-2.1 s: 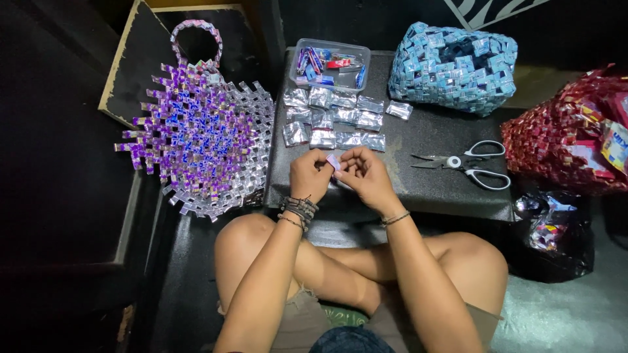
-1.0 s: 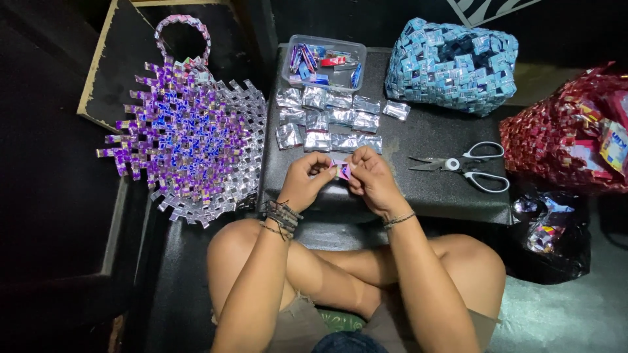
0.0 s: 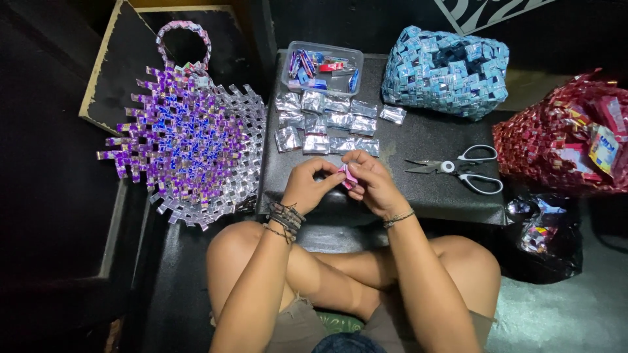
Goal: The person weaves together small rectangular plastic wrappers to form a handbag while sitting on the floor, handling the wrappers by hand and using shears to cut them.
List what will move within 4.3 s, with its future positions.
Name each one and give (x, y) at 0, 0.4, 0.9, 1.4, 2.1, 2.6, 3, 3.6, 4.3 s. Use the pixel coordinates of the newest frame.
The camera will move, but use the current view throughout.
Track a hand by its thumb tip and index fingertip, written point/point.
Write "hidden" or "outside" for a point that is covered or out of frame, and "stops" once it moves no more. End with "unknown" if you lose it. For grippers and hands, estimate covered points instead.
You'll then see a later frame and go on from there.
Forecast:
small pink and silver plastic wrapper: (347, 176) (350, 181) (334, 174) (329, 168) (328, 171) (342, 168) stops
left hand: (342, 177)/(338, 174) (346, 183)/(340, 170) (334, 172)/(323, 159) (332, 168)/(322, 159) (334, 168)/(324, 162) (330, 175)/(332, 168) (342, 185)/(335, 175) (337, 179)/(330, 182) (330, 174)/(332, 168)
right hand: (350, 164)/(345, 157) (352, 160)/(341, 152) (340, 178)/(344, 161) (333, 179)/(336, 178) (330, 182)/(333, 175) (344, 169)/(346, 169) (345, 171)/(345, 170) (347, 166)/(347, 166) (346, 174)/(346, 170)

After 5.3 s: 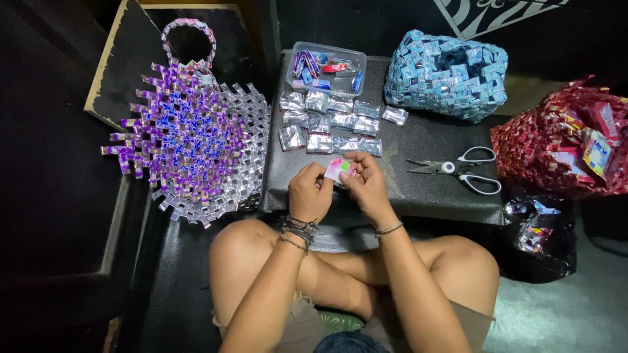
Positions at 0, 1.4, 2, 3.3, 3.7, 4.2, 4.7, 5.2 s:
small pink and silver plastic wrapper: (339, 171) (341, 181) (337, 189) (351, 179) (349, 179) (345, 189) (348, 199) (351, 204)
left hand: (328, 175)/(329, 180) (335, 177)/(336, 181) (331, 180)/(334, 187) (345, 185)/(345, 176) (340, 182)/(344, 177) (333, 178)/(344, 180) (342, 185)/(340, 197) (350, 198)/(343, 203)
right hand: (342, 174)/(347, 157) (348, 178)/(345, 183) (342, 187)/(341, 186) (357, 181)/(349, 186) (357, 178)/(353, 178) (359, 184)/(358, 188) (361, 199)/(361, 204) (359, 198)/(363, 208)

